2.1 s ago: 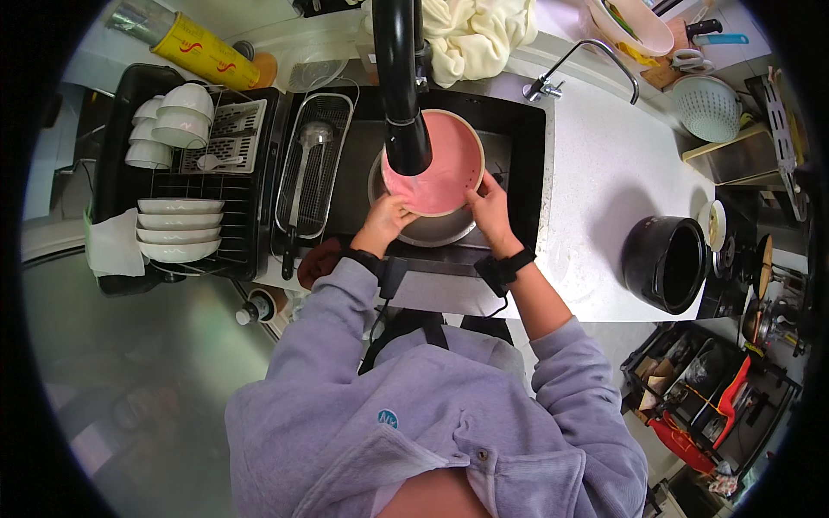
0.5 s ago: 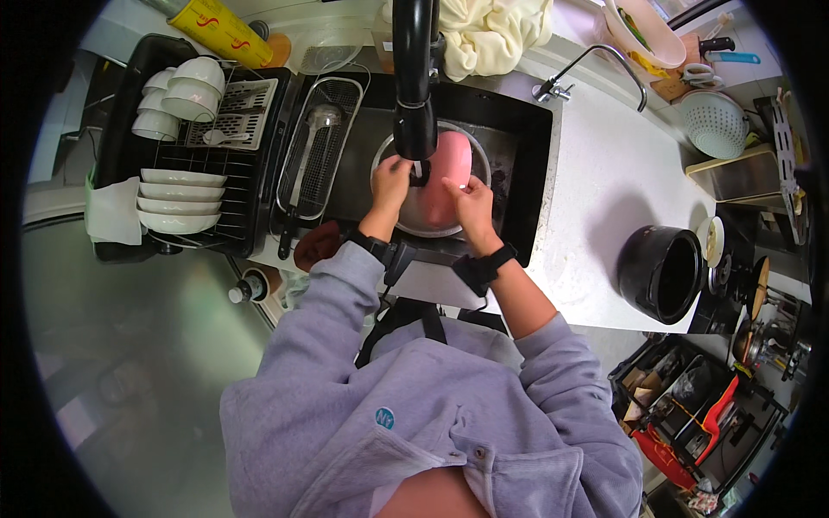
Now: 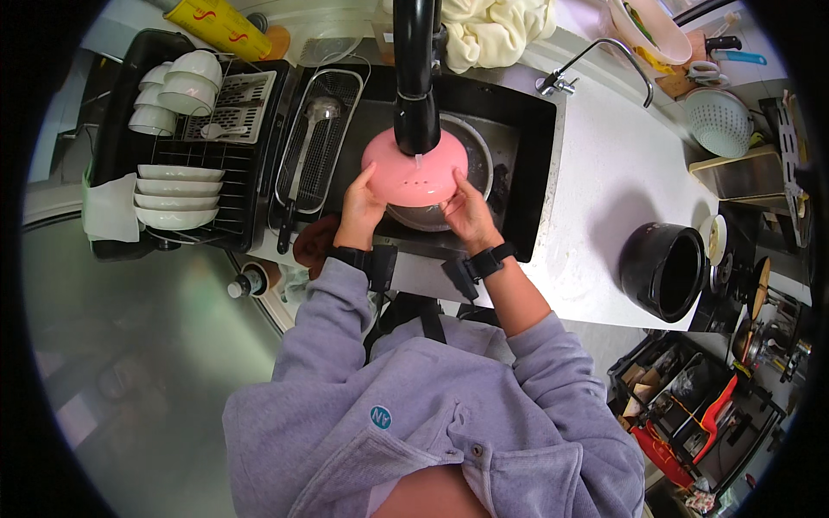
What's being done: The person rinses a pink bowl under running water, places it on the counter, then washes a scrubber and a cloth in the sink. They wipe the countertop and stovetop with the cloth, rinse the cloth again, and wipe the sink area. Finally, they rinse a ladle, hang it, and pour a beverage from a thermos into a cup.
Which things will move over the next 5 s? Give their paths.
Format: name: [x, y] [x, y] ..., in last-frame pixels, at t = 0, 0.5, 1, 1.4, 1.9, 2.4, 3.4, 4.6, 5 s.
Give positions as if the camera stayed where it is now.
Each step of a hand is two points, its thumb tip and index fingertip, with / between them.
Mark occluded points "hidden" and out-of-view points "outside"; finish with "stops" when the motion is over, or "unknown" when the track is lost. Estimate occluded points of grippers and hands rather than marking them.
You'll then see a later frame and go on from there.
pink pot lid with black knob: [414, 168] [441, 166] [397, 183] [400, 183] [426, 146] [457, 180] [442, 151] [421, 169] [426, 167]
left hand: [372, 164]/[381, 156] [428, 168]/[425, 156] [383, 202]/[383, 187] [392, 223]/[395, 218] [383, 172]/[377, 160] [420, 191]/[426, 192] [404, 174]/[413, 171] [407, 166]/[406, 157] [423, 188]/[419, 172]
right hand: [459, 168]/[445, 165] [471, 198]/[463, 197] [455, 200]/[444, 200] [439, 198]/[430, 194] [451, 183]/[461, 155] [486, 200]/[479, 198] [465, 202]/[457, 179] [462, 189]/[463, 187] [472, 188]/[484, 166]

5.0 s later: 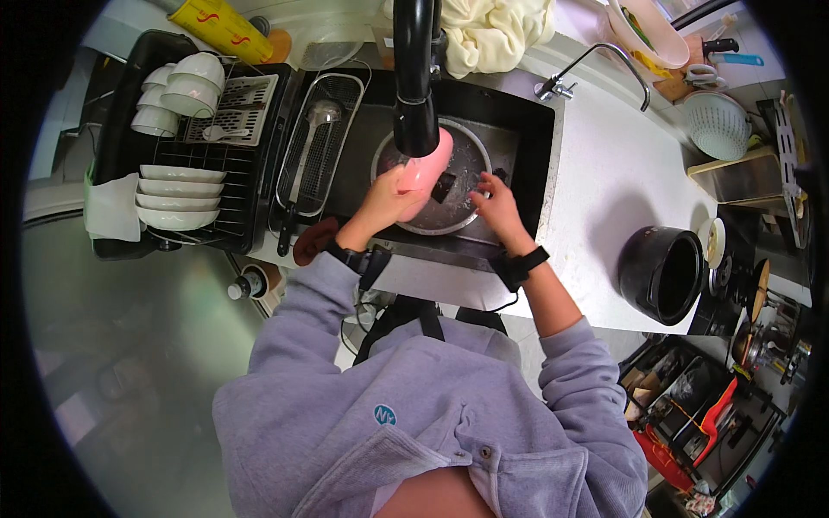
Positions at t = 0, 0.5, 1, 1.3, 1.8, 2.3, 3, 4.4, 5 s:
pink pot lid with black knob: [425, 171] [404, 183] [393, 184] [390, 179] [454, 193] [631, 249] [686, 285] [664, 266] [728, 314]
black ceramic pot: [662, 275] [662, 275] [662, 275] [662, 275] [662, 275] [662, 275] [662, 275] [643, 259] [703, 305]
left hand: [422, 192]/[418, 176] [393, 214]/[388, 196] [386, 217]/[379, 202] [392, 201]/[386, 192] [413, 202]/[417, 186] [424, 195]/[427, 193] [466, 212]/[466, 212] [632, 277]/[624, 267] [716, 306]/[704, 309]
right hand: [471, 192]/[482, 170] [418, 86]/[410, 72] [406, 63]/[409, 59] [435, 154]/[446, 135] [456, 196]/[476, 163] [611, 264]/[637, 223] [687, 289]/[704, 270] [693, 263]/[687, 258] [733, 307]/[722, 306]

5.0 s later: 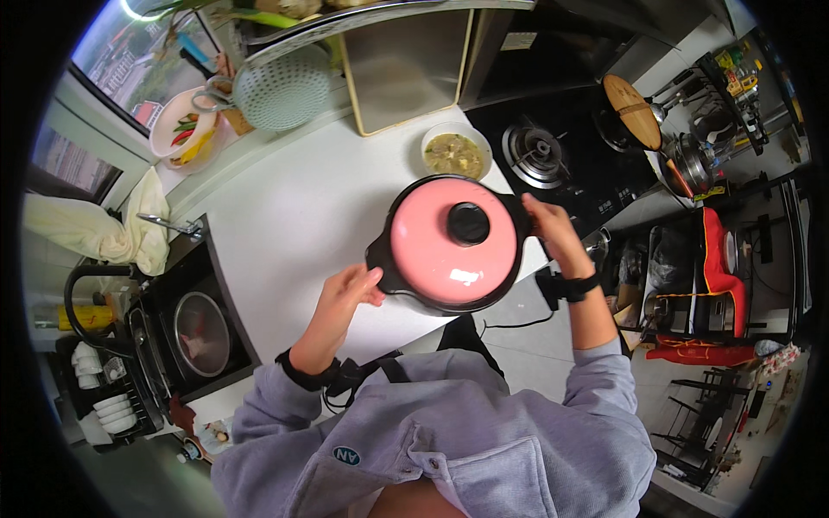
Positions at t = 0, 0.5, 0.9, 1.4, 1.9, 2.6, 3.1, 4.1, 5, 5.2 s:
pink pot lid with black knob: [453, 241] [595, 128] [582, 113] stops
black ceramic pot: [448, 251] [578, 149] [566, 135] [556, 138] stops
pink rag and steel wool scrubber bunch: [197, 341] [197, 341] [197, 341] [197, 341] [197, 341] [197, 341] [193, 339] [224, 359] [184, 365] [182, 356]
left hand: [376, 270]/[372, 288] [544, 114]/[534, 139] [543, 101]/[537, 122] [510, 166]/[504, 167] [265, 429]/[270, 423] [202, 420]/[184, 420] [182, 404]/[176, 406] [183, 384]/[177, 379] [183, 356]/[187, 351] [181, 353]/[181, 348]
right hand: [526, 196]/[515, 209] [634, 118]/[629, 130] [613, 105]/[609, 114] [629, 126]/[626, 123] [400, 300]/[393, 296] [231, 369]/[232, 369] [198, 334]/[195, 313] [222, 361]/[229, 355] [187, 380]/[178, 368] [181, 356]/[183, 337]

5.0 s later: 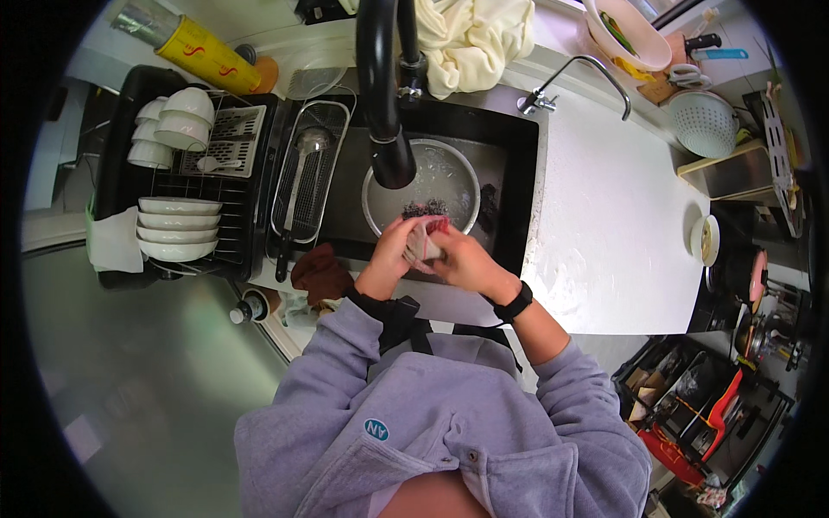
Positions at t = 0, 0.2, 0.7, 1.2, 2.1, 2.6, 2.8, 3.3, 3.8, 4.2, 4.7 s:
pink rag and steel wool scrubber bunch: [424, 233] [418, 217] [422, 218] [421, 218] [405, 197] [357, 130] [311, 61] [300, 59] stops
brown cloth: [321, 275] [321, 275] [321, 275] [321, 275] [321, 275] [321, 275] [321, 275] [328, 272] [392, 215] [422, 195] [422, 227]
left hand: [412, 216]/[420, 212] [407, 209]/[404, 201] [383, 207]/[379, 208] [403, 215]/[401, 216] [409, 200]/[391, 185] [337, 133]/[330, 129] [301, 95]/[302, 105] [328, 292]/[315, 263] [386, 212]/[372, 193] [405, 240]/[414, 221] [412, 223]/[411, 207]
right hand: [435, 260]/[432, 238] [442, 224]/[449, 199] [447, 204]/[451, 192] [450, 182]/[434, 193] [449, 182]/[424, 188] [471, 215]/[457, 218] [474, 221]/[459, 224] [468, 219]/[452, 222] [486, 240]/[472, 241] [505, 267]/[490, 265] [493, 256]/[478, 255]

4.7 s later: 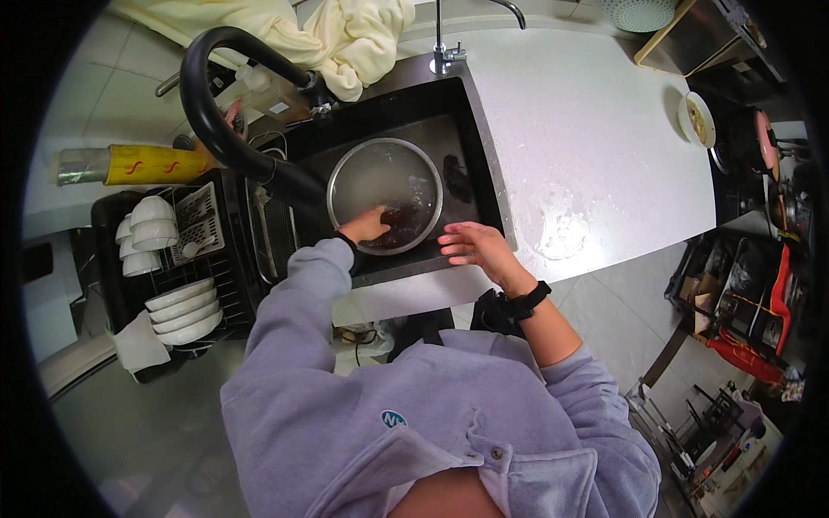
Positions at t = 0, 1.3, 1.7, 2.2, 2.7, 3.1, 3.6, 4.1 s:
brown cloth: [400, 224] [393, 200] [382, 199] [401, 217] [397, 212] [395, 210] [404, 210] [399, 215]
left hand: [389, 224]/[385, 209] [370, 200]/[384, 204] [369, 196]/[395, 203] [395, 204]/[415, 208] [401, 211]/[428, 206] [430, 227]/[427, 227] [428, 226]/[419, 229] [413, 208]/[432, 217]
right hand: [462, 227]/[448, 232] [422, 217]/[420, 205] [402, 216]/[400, 202] [418, 195]/[416, 178] [425, 176]/[395, 180] [388, 188]/[399, 198] [398, 191]/[410, 196] [436, 164]/[400, 184]

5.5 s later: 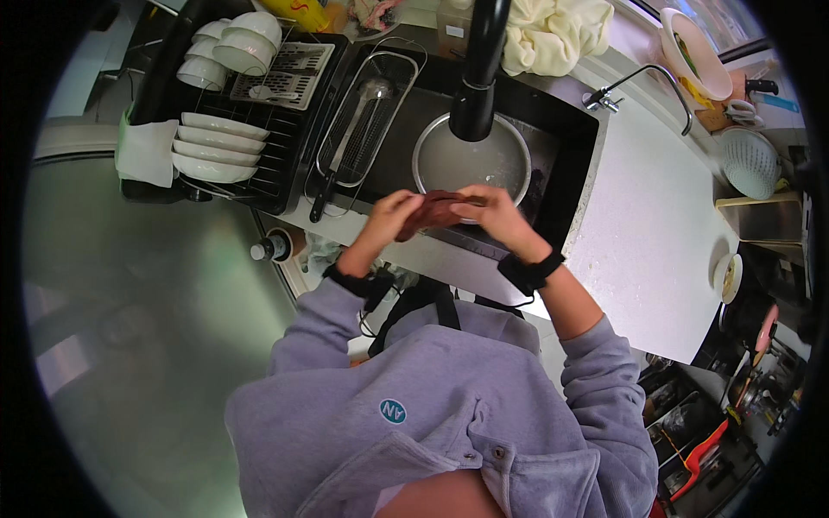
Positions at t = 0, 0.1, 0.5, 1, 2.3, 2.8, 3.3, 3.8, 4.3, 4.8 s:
brown cloth: [435, 211] [396, 212] [354, 230] [421, 232] [654, 325] [656, 405] [714, 371] [704, 343] [725, 353] [739, 358]
left hand: [420, 199]/[424, 203] [377, 202]/[384, 203] [337, 237]/[336, 230] [411, 248]/[414, 216] [677, 324]/[680, 310] [665, 408]/[663, 407] [689, 368]/[686, 367] [710, 337]/[706, 335] [719, 332]/[715, 330] [709, 354]/[705, 353]
right hand: [454, 207]/[451, 198] [423, 213]/[421, 199] [406, 242]/[400, 235] [421, 281]/[411, 261] [645, 350]/[645, 341] [663, 410]/[664, 401] [717, 375]/[714, 366] [696, 345]/[707, 342] [720, 358]/[729, 353] [734, 356]/[739, 354]

